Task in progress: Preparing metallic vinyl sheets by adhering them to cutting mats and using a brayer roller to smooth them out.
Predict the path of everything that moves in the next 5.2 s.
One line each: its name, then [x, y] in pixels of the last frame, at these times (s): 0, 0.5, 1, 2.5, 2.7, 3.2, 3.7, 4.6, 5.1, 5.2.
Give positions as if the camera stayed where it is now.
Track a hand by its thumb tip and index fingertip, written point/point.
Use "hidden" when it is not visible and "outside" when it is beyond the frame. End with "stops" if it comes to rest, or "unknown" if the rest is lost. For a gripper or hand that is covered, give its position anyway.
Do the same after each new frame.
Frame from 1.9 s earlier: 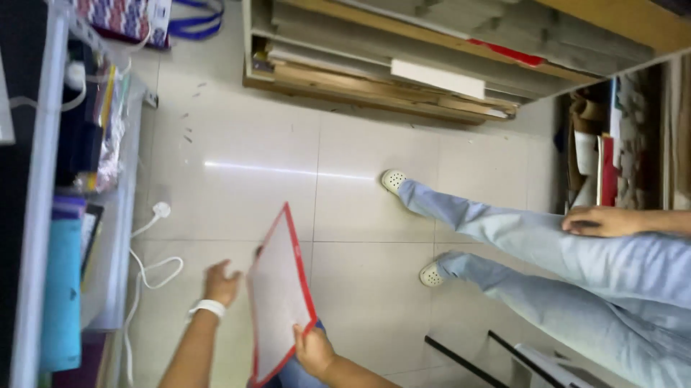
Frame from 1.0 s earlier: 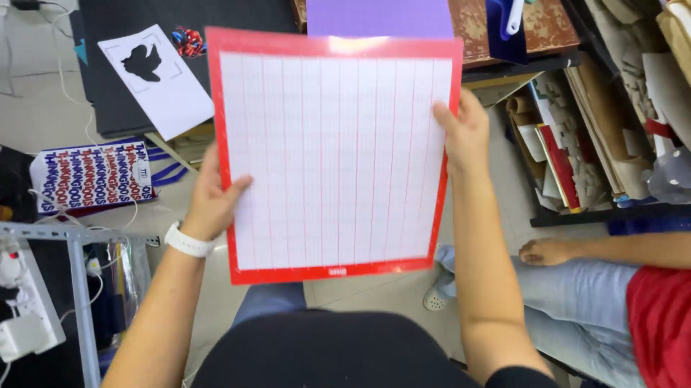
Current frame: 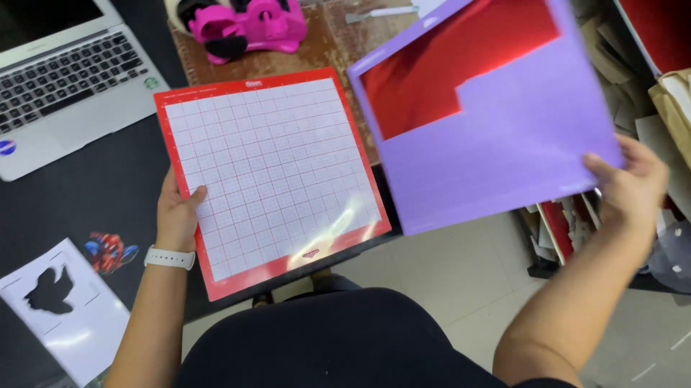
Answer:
red-bordered white grid cutting mat: [275, 176] [220, 135] stops
purple cutting mat: [486, 108] [362, 143] [342, 167] [339, 175] [344, 170] [327, 166] [310, 175] [303, 179] stops
red metallic vinyl sheet: [453, 59] [344, 94] [324, 113] [373, 75] [407, 66] [432, 36] [365, 59] [397, 64] stops
clear plastic cover sheet: hidden hidden [506, 33] [506, 33] [506, 33] [506, 33] [506, 33] [495, 54] [487, 70] [485, 74]
left hand: [203, 185]/[186, 151] [299, 163]/[294, 145] [294, 186]/[292, 167] [277, 198]/[252, 146] [264, 198]/[242, 146] [254, 199]/[227, 149] [248, 202]/[230, 156] [248, 191]/[232, 163] [287, 158]/[300, 153] [291, 135]/[333, 144]
right hand: [583, 159]/[607, 134] [461, 177]/[469, 163] [276, 192]/[277, 113] [432, 27]/[438, 67] [475, 14]/[474, 17] [426, 13]/[419, 12] [333, 86]/[332, 72] unknown

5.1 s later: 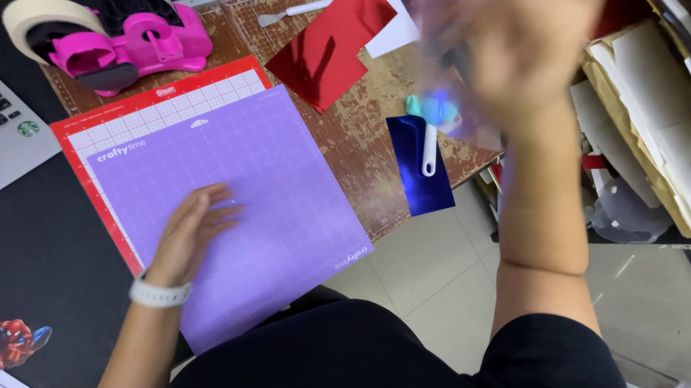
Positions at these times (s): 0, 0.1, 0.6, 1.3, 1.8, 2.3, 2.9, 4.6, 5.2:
clear plastic cover sheet: [395, 101] [389, 117] [289, 231] [221, 256] [214, 255] [221, 247] [227, 233] [430, 187] [66, 294]
left hand: [206, 198]/[223, 186] [203, 174]/[258, 173] [226, 185]/[235, 160] [152, 250]/[105, 219] [133, 233]/[140, 225] [150, 242]/[125, 218] [178, 234]/[169, 210] [249, 184]/[217, 147] [158, 212]/[125, 141]

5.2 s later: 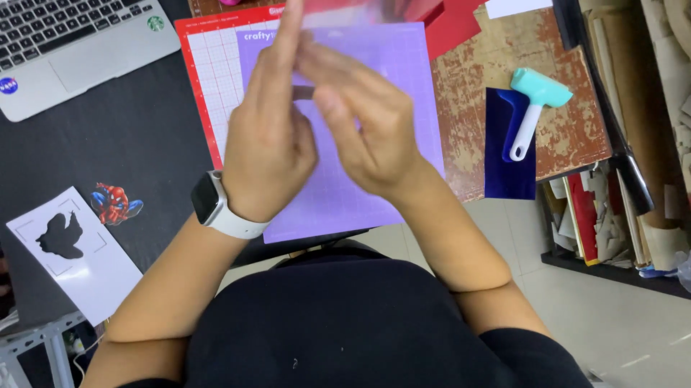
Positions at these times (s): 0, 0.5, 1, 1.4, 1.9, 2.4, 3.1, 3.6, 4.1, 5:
clear plastic cover sheet: [351, 54] [330, 102] [299, 98] [352, 126] [348, 126] [344, 125] [342, 128] [342, 130] [342, 131] [348, 143]
left hand: [280, 109]/[289, 15] [228, 80]/[191, 10] [161, 62]/outside [275, 121]/[260, 89] [271, 124]/[256, 94] [267, 124]/[252, 96] [268, 125]/[248, 96] [267, 128]/[238, 92] [268, 130]/[264, 102] [288, 152]/[257, 113]
right hand: [326, 96]/[300, 60] [422, 51]/[468, 2] outside [438, 72]/[438, 87] [420, 68]/[425, 89] [412, 72]/[422, 96] [411, 75]/[422, 95] [410, 77]/[422, 91] [411, 76]/[425, 92] [416, 82]/[439, 69]

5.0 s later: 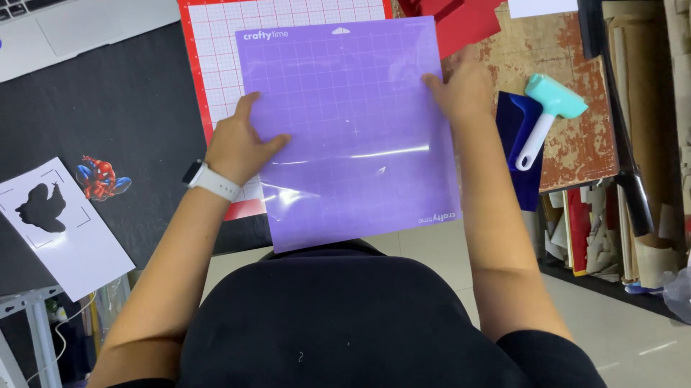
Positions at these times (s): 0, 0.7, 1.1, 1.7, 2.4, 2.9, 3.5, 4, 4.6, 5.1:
red-bordered white grid cutting mat: [216, 65] [216, 65] [216, 65] [216, 65] [304, 96] [296, 100] [291, 98] [291, 98] [291, 98] [304, 102]
purple cutting mat: [351, 135] [349, 122] [349, 122] [348, 121] [74, 175] [30, 212] outside [0, 303] [56, 224] [70, 222]
clear plastic cover sheet: [351, 135] [346, 128] [345, 126] [340, 128] [71, 177] [27, 213] outside outside [44, 227] [46, 232]
Spider-Man cutout sticker: [103, 179] [103, 179] [103, 179] [103, 179] hidden hidden [93, 187] [117, 180] [163, 125] [175, 120]
left hand: [288, 139]/[258, 95] [263, 180]/[242, 132] [249, 190]/[269, 175] [275, 208]/[269, 193] [2, 308]/outside [12, 351]/outside outside outside [22, 334]/outside [218, 211]/[219, 183]
right hand: [428, 77]/[453, 65] [344, 96]/[375, 60] [342, 91]/[376, 53] [311, 140]/[322, 104] [349, 168]/[357, 116] [343, 205]/[333, 146] [126, 196]/[65, 175] [125, 177]/[90, 163] [161, 124]/[135, 94] [248, 227]/[240, 197]

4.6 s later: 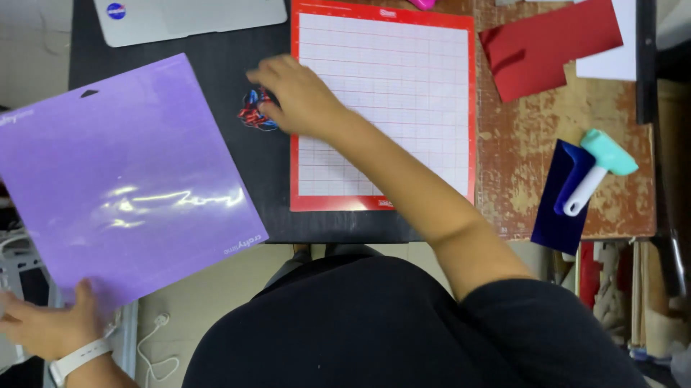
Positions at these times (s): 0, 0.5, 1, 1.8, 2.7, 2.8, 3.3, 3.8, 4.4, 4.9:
red-bordered white grid cutting mat: [383, 108] [397, 112] [385, 123] [392, 103] [395, 120] stops
red metallic vinyl sheet: [545, 45] [545, 45] [545, 45] [545, 45] [545, 45] [545, 45] [545, 45] [545, 45] [531, 41] [540, 42]
clear plastic cover sheet: [130, 183] [155, 186] [155, 186] hidden hidden hidden hidden hidden hidden hidden
clear plastic cover sheet: hidden [398, 112] [384, 128] [246, 147] [170, 202] [169, 204] [159, 180] stops
left hand: [80, 282]/[5, 294] [301, 197]/[302, 172] [318, 172]/[305, 155] [309, 181]/[299, 152] [111, 268]/[114, 263] [118, 269]/[110, 264] [340, 149]/[316, 106] [421, 134]/[410, 81] stops
right hand: [262, 109]/[249, 77] [319, 217]/[316, 188] [371, 164]/[361, 164] [397, 186]/[356, 219] [371, 118]/[391, 72] [372, 118]/[391, 71] [372, 117]/[390, 73] [493, 68]/[534, 46] [512, 58]/[569, 29] [512, 66]/[569, 40]

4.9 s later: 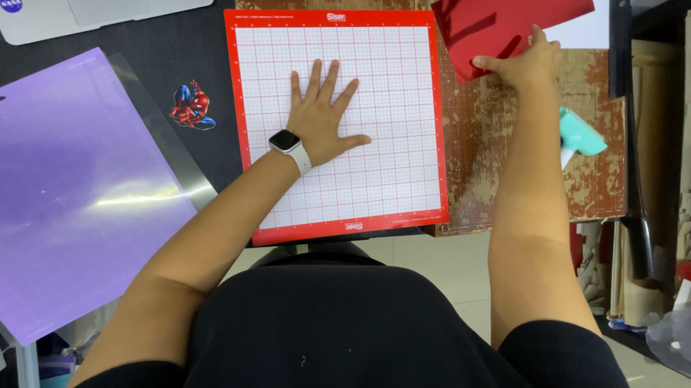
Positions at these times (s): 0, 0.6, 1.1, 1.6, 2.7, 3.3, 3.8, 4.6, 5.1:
red metallic vinyl sheet: [502, 30] [503, 22] [498, 30] [475, 52] [315, 61] [332, 80] [317, 85] [313, 54] [321, 54]
left hand: [372, 140]/[356, 80] [384, 165]/[379, 93] [385, 161]/[378, 92] [374, 133]/[374, 88] [269, 100]/[255, 70] [250, 95]/[238, 107] [243, 87]/[241, 96] [257, 80]/[253, 66] [256, 81]/[253, 68]
right hand: [475, 57]/[537, 26] [479, 61]/[533, 31] [526, 43]/[572, 18] [502, 91]/[518, 79] [422, 64]/[439, 49] [458, 85]/[470, 75] [472, 101]/[477, 93] [419, 51]/[439, 32] [413, 53]/[425, 38]

